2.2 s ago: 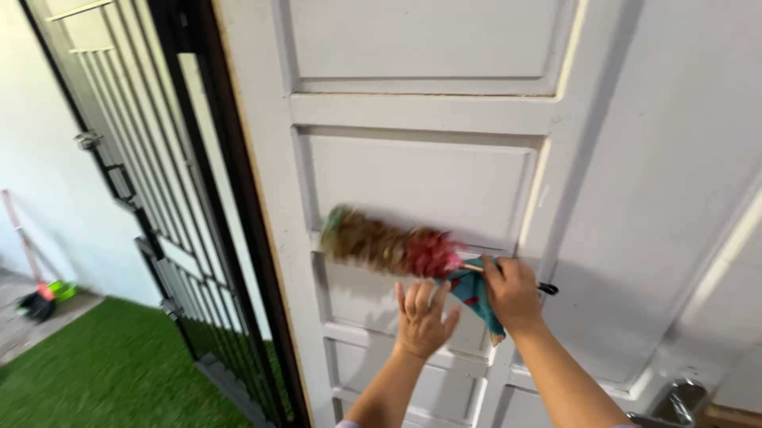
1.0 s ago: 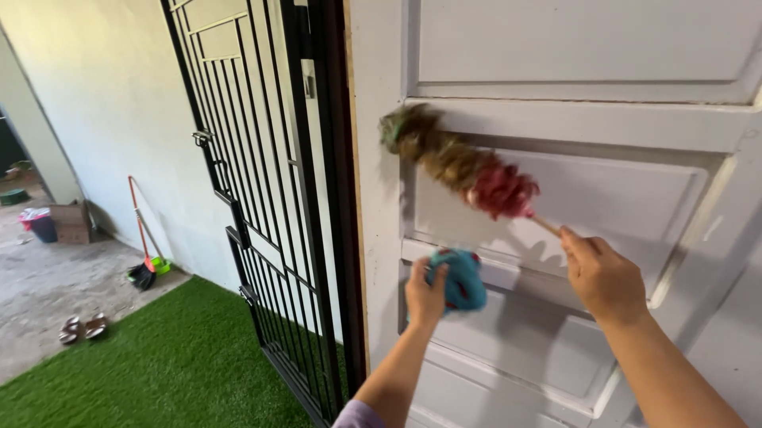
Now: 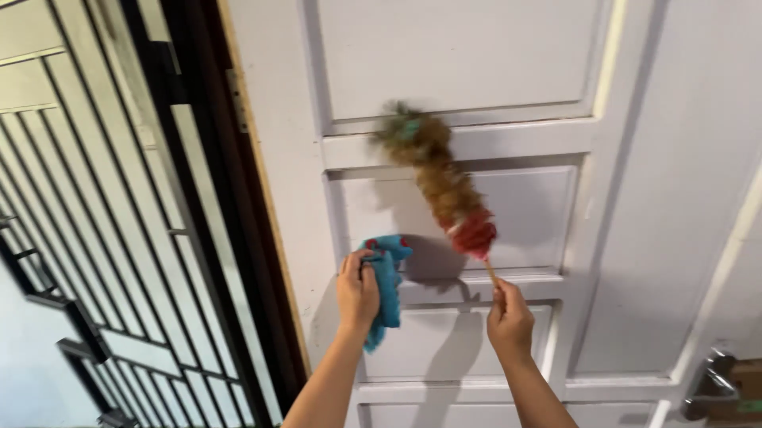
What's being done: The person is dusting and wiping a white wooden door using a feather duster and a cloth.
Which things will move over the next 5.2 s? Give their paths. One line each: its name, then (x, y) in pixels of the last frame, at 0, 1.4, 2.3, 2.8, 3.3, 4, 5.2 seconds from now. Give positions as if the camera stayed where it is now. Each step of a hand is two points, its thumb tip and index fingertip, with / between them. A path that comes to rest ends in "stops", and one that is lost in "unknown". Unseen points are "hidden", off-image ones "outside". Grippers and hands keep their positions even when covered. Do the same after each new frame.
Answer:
multicolored feather duster: (455, 204) outside (287, 23) (287, 2) (393, 33) (412, 69) (545, 55)
blue and pink patterned cloth: (385, 283) (320, 313) (322, 293) (321, 294) (322, 292) (333, 299) (332, 307)
left hand: (365, 264)/(371, 254) (312, 276)/(292, 243) (314, 265)/(297, 233) (314, 264)/(300, 231) (315, 264)/(301, 231) (323, 272)/(305, 241) (325, 274)/(312, 241)
right hand: (496, 290)/(497, 283) (479, 121)/(487, 91) (381, 107)/(367, 75) (369, 98)/(357, 69) (494, 95)/(474, 80) (513, 86)/(511, 89) (489, 158)/(495, 147)

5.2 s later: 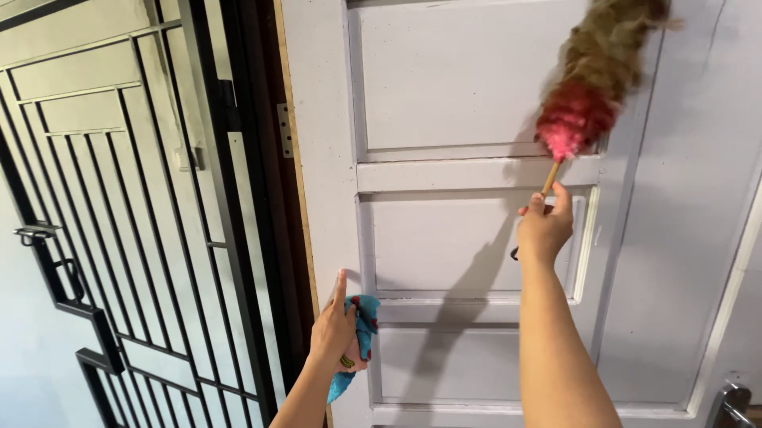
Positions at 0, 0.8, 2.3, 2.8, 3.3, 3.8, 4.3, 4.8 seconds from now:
multicolored feather duster: (586, 95) (496, 101) hidden (447, 243) (470, 274) (568, 270) (557, 294) (598, 287)
blue and pink patterned cloth: (357, 341) (402, 317) (380, 328) (338, 345) (318, 330) (449, 323) (403, 326) (522, 331)
left hand: (351, 306)/(339, 270) (392, 296)/(392, 278) (372, 302)/(374, 287) (327, 313)/(325, 312) (314, 315)/(293, 304) (479, 313)/(484, 294) (426, 335)/(423, 319) (558, 346)/(560, 338)
right hand: (526, 193)/(532, 182) (550, 197)/(553, 168) unknown

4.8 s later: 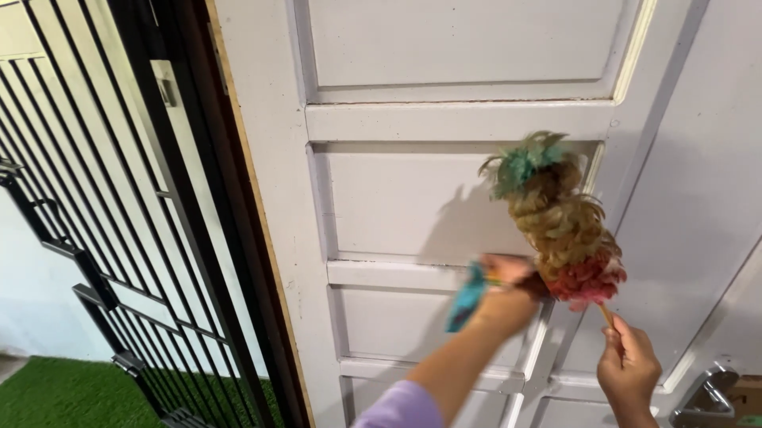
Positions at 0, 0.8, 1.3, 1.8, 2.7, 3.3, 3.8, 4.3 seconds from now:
multicolored feather duster: (569, 247) (363, 218) (544, 239) (531, 234) (374, 183) (412, 190) (437, 31) (414, 125)
blue and pink patterned cloth: (488, 285) (338, 278) (338, 279) (336, 280) (336, 280) (336, 251) (308, 239) (307, 256)
left hand: (520, 301)/(524, 294) (340, 282)/(343, 271) (339, 283)/(343, 267) (339, 283)/(342, 268) (337, 282)/(340, 275) (350, 259)/(346, 230) (320, 246)/(316, 221) (318, 266)/(319, 242)
right hand: (612, 331)/(614, 318) (455, 280)/(437, 256) (513, 324)/(521, 313) (481, 322)/(493, 309) (415, 290)/(417, 262) (459, 295)/(460, 268) (487, 161)/(487, 138) (513, 174)/(497, 160)

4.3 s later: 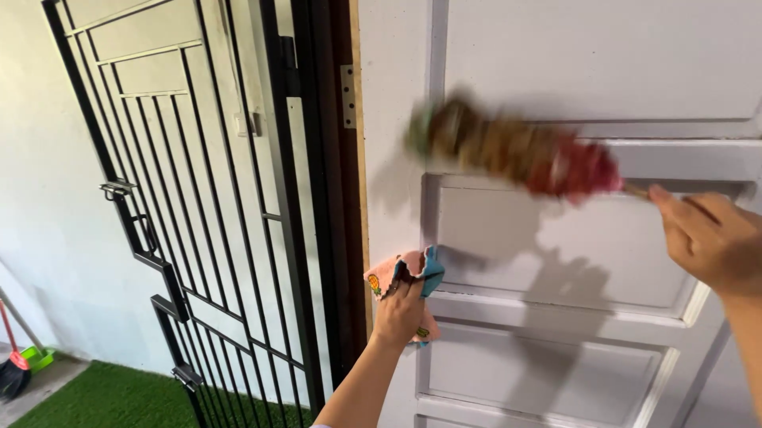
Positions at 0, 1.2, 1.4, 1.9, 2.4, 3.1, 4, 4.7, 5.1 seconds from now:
multicolored feather duster: (542, 160) (748, 222) outside outside (744, 205) (718, 278) (711, 336) outside outside
blue and pink patterned cloth: (407, 285) (476, 168) (598, 156) (579, 169) (474, 174) (472, 172) (681, 180) (694, 186) (695, 184)
left hand: (418, 296)/(421, 272) (512, 154)/(505, 130) (645, 153)/(640, 137) (595, 166)/(595, 132) (475, 160)/(472, 135) (478, 154)/(471, 137) (719, 166)/(716, 132) (726, 165)/(728, 132) (732, 162)/(729, 132)
right hand: (663, 214)/(645, 199) (750, 335)/outside outside outside (720, 333)/(738, 299) (703, 390)/(719, 354) outside/(739, 425) outside outside

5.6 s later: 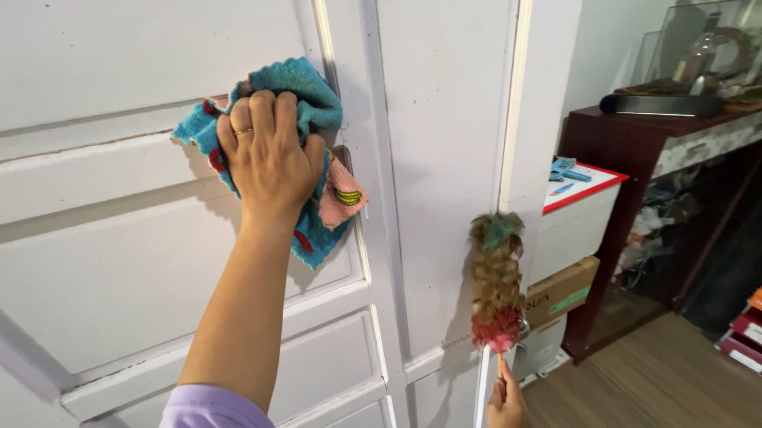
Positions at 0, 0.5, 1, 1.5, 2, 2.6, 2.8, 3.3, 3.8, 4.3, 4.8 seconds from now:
multicolored feather duster: (497, 300) (506, 144) (440, 310) (436, 343) (436, 299) (431, 279) (433, 342) (429, 337) (422, 282) (421, 295) (421, 270)
blue and pink patterned cloth: (280, 152) (229, 160) (122, 176) (119, 187) (114, 179) (120, 176) (117, 174) (115, 177) (118, 177) (122, 176) (120, 170)
left hand: (307, 132)/(289, 104) (247, 160)/(237, 125) (131, 190)/(122, 161) (139, 186)/(121, 151) (143, 177)/(114, 135) (150, 177)/(115, 133) (149, 177)/(112, 131) (150, 177)/(110, 132) (152, 172)/(110, 131) (159, 167)/(112, 128) (162, 163)/(117, 124)
right hand: (497, 372)/(505, 353) (489, 243)/(498, 223) (388, 362)/(387, 360) (390, 373)/(384, 377) (389, 360)/(384, 362) (388, 352)/(381, 353) (394, 360)/(389, 362) (393, 356)/(386, 357) (380, 312)/(376, 312) (381, 320)/(377, 319) (380, 302)/(377, 301)

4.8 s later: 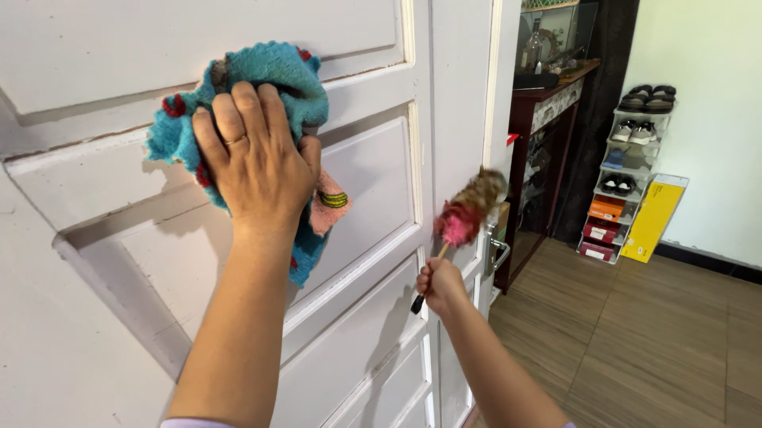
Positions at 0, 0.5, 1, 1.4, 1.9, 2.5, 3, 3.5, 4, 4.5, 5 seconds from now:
multicolored feather duster: (462, 218) (461, 131) (501, 93) (454, 66) (500, 23) outside outside (441, 32) (437, 43) outside (443, 60)
blue and pink patterned cloth: (256, 149) (267, 143) (279, 140) (282, 144) (293, 152) (290, 157) (291, 158) (292, 160) (290, 157) (317, 147) (390, 122)
left hand: (296, 137)/(262, 98) (302, 129)/(275, 105) (304, 129)/(287, 109) (297, 139)/(288, 115) (310, 129)/(291, 102) (307, 129)/(286, 106) (308, 129)/(287, 101) (308, 131)/(286, 102) (309, 134)/(285, 103) (347, 114)/(326, 80) (410, 122)/(402, 79)
right hand: (431, 257)/(428, 256) (447, 211)/(439, 214) (488, 174)/(479, 175) (485, 146)/(479, 144) (495, 127)/(494, 116) (485, 104)/(488, 81) (478, 106)/(483, 80) (466, 145)/(474, 119) (464, 156)/(470, 132) (479, 107)/(485, 81) (466, 168)/(470, 144)

